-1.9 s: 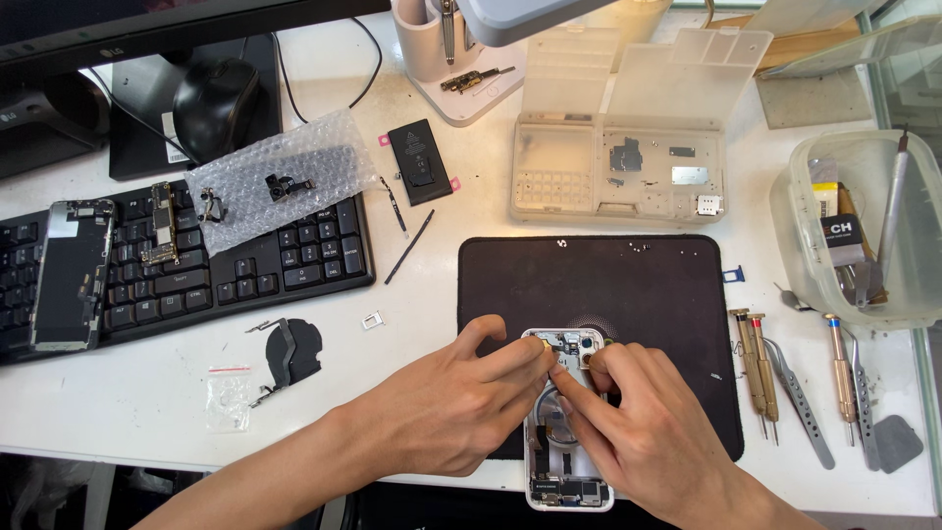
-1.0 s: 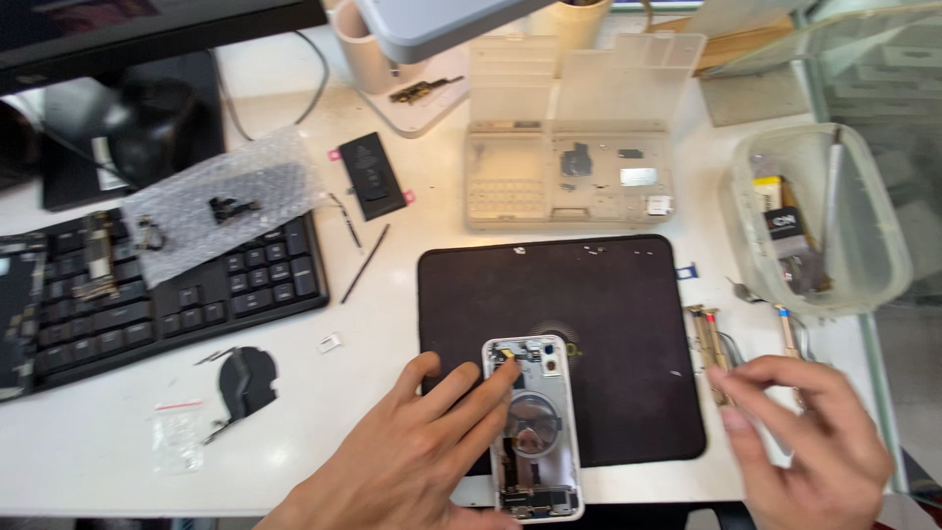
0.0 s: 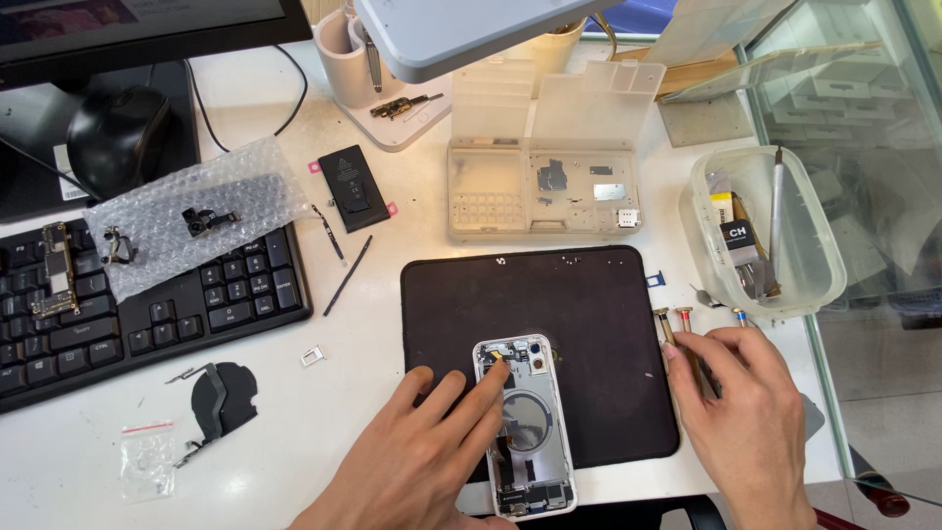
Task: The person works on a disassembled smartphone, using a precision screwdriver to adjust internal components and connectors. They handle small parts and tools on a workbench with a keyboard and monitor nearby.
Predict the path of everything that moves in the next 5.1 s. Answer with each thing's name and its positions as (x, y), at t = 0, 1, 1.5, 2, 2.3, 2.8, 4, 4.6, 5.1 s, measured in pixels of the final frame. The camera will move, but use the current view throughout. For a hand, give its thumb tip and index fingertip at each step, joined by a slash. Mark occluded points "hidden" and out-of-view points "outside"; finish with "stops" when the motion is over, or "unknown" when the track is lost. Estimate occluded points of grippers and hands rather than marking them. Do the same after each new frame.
brass precision screwdriver with red cap: (690, 339) (690, 339) (690, 339) (690, 339) (690, 339) (690, 339) (753, 312) (705, 258) (700, 259)
left hand: outside/(482, 410) (484, 434)/(486, 405) (476, 442)/(487, 409) (478, 480)/(487, 406) (481, 469)/(489, 409) (480, 457)/(488, 410) (480, 456)/(491, 388) (491, 450)/(492, 379) (530, 512)/(486, 386)
right hand: (672, 353)/(682, 337) (688, 349)/(700, 330) (686, 353)/(688, 334) (538, 382)/(514, 344) (536, 380)/(515, 345) (548, 393)/(519, 343) (729, 325)/(734, 316) (660, 267)/(708, 227) (661, 266)/(712, 224)

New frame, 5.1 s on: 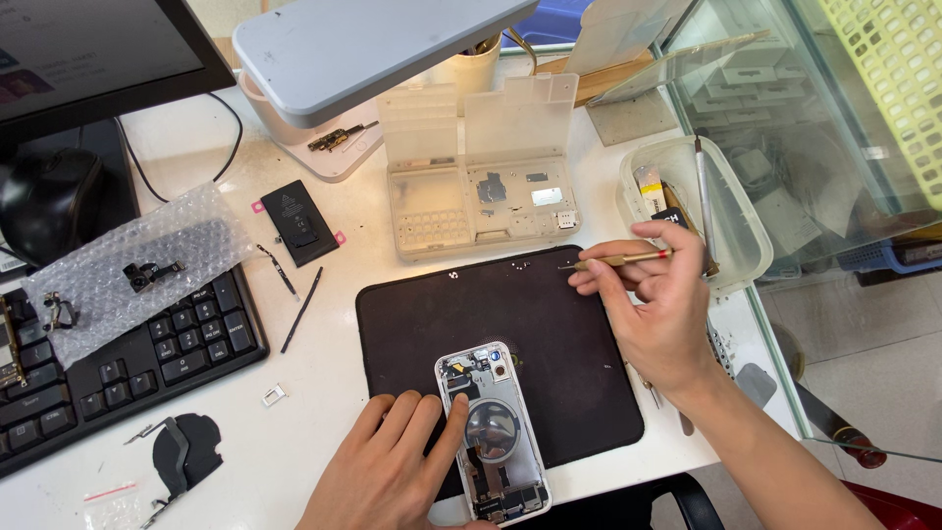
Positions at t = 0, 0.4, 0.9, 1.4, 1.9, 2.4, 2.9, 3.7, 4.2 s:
brass precision screwdriver with red cap: (621, 259) (605, 349) (596, 353) (594, 352) (592, 352) (596, 352) (596, 352) (492, 407) (490, 405)
left hand: (500, 526)/(449, 404) outside/(447, 405) outside/(447, 412) outside/(446, 415) outside/(447, 416) outside/(444, 417) outside/(445, 419) (448, 460)/(444, 411) (450, 460)/(446, 412)
right hand: (598, 267)/(635, 223) (594, 356)/(620, 290) (586, 360)/(611, 297) unknown

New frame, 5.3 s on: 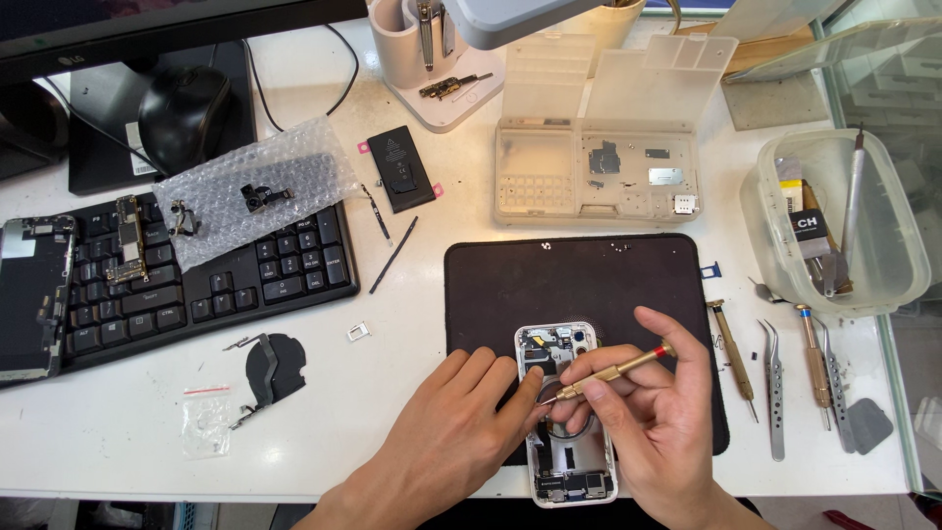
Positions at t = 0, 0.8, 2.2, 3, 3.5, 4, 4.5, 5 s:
brass precision screwdriver with red cap: (609, 374) (601, 310) (563, 323) (577, 329) (756, 255) (764, 268) (589, 357) (579, 357)
right hand: (600, 386)/(642, 311) (582, 325)/(621, 260) (563, 341)/(564, 293) (575, 336)/(579, 295) (742, 259)/(788, 234) (747, 271)/(805, 228) (589, 357)/(601, 295) (574, 355)/(586, 295)

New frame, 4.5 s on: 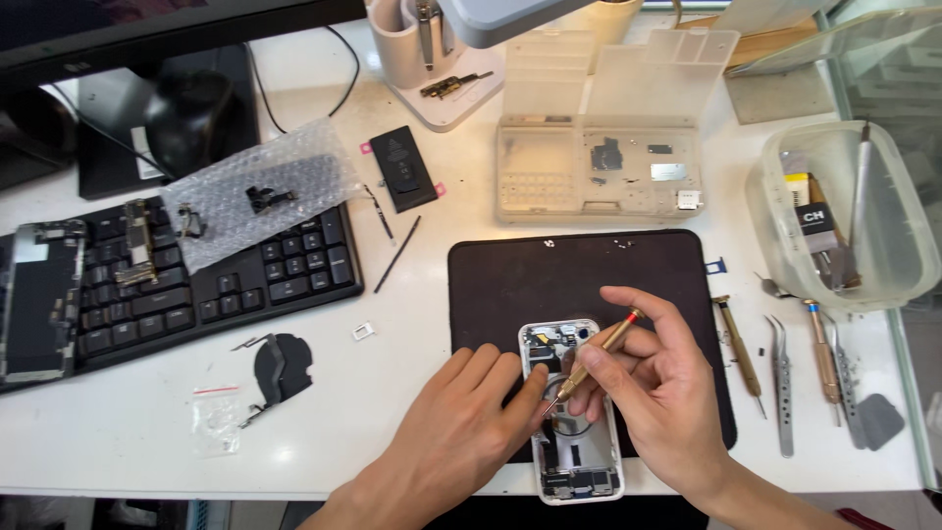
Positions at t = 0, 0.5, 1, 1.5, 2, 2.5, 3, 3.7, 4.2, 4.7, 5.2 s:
brass precision screwdriver with red cap: (593, 356) (583, 355) (581, 356) (582, 357) (661, 326) (599, 311) (600, 309) (567, 324) stops
left hand: (544, 419)/(538, 374) (534, 419)/(533, 372) (535, 421)/(533, 374) (535, 419)/(532, 372) (539, 423)/(530, 375) (541, 421)/(530, 374) (541, 421)/(530, 374) (541, 421)/(532, 373) (538, 420)/(530, 375) (538, 421)/(522, 377) (535, 424)/(518, 406)
right hand: (593, 356)/(604, 295) (578, 354)/(589, 295) (577, 355)/(588, 296) (578, 356)/(587, 297) (639, 325)/(689, 266) (585, 315)/(616, 270) (584, 313)/(614, 267) (572, 336)/(558, 299) (576, 333)/(552, 292) stops

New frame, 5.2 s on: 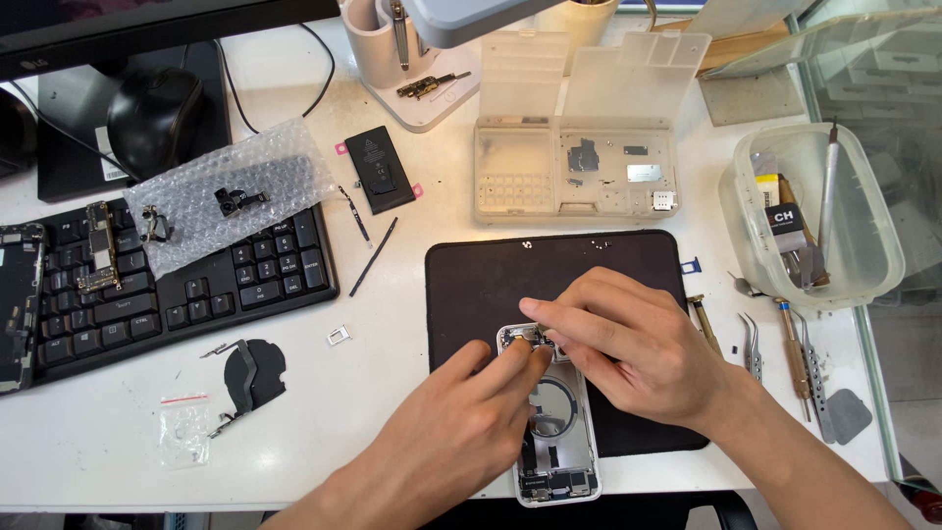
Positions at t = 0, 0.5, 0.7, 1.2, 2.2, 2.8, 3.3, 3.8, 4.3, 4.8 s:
brass precision screwdriver with red cap: (542, 327) (552, 333) (551, 338) (548, 340) (666, 300) (660, 293) (668, 272) (661, 281) (648, 302) (644, 307)
left hand: (519, 426)/(502, 408) (499, 418)/(490, 399) (500, 418)/(491, 397) (514, 417)/(507, 397) (522, 425)/(515, 378) (508, 427)/(510, 374) (496, 433)/(500, 382) (495, 429)/(504, 387) (472, 420)/(531, 371) (487, 413)/(521, 369)
right hand: (557, 340)/(530, 299) (558, 339)/(533, 297) (554, 349)/(534, 310) (557, 345)/(536, 303) (649, 299)/(729, 232) (647, 292)/(725, 220) (657, 278)/(729, 193) (647, 288)/(709, 196) (630, 307)/(681, 221) (627, 315)/(672, 228)

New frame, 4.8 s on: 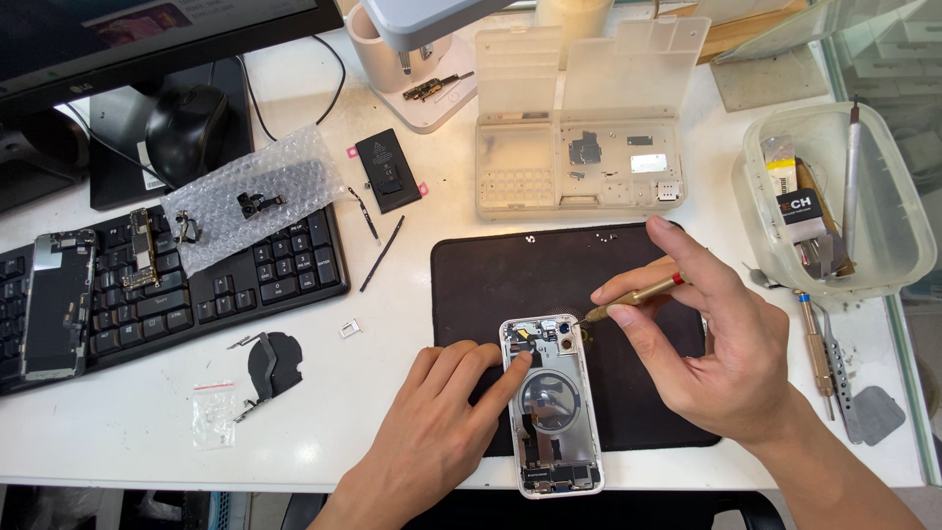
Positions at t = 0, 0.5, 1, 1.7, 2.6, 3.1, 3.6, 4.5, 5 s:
brass precision screwdriver with red cap: (633, 297) (630, 298) (625, 303) (563, 411) (566, 422) (568, 425) (571, 425) (576, 418) (618, 414)
left hand: (490, 406)/(522, 363) (487, 411)/(509, 364) (487, 416)/(504, 365) (490, 418)/(504, 365) (491, 415)/(505, 366) (478, 409)/(500, 363) (485, 403)/(503, 355) (484, 409)/(504, 361) (475, 415)/(503, 363)
right hand: (619, 307)/(656, 217) (619, 304)/(654, 216) (619, 314)/(642, 228) (553, 405)/(535, 358) (548, 404)/(534, 365) (546, 402)/(534, 364) (544, 403)/(532, 365) (562, 410)/(537, 363) (613, 396)/(594, 354)

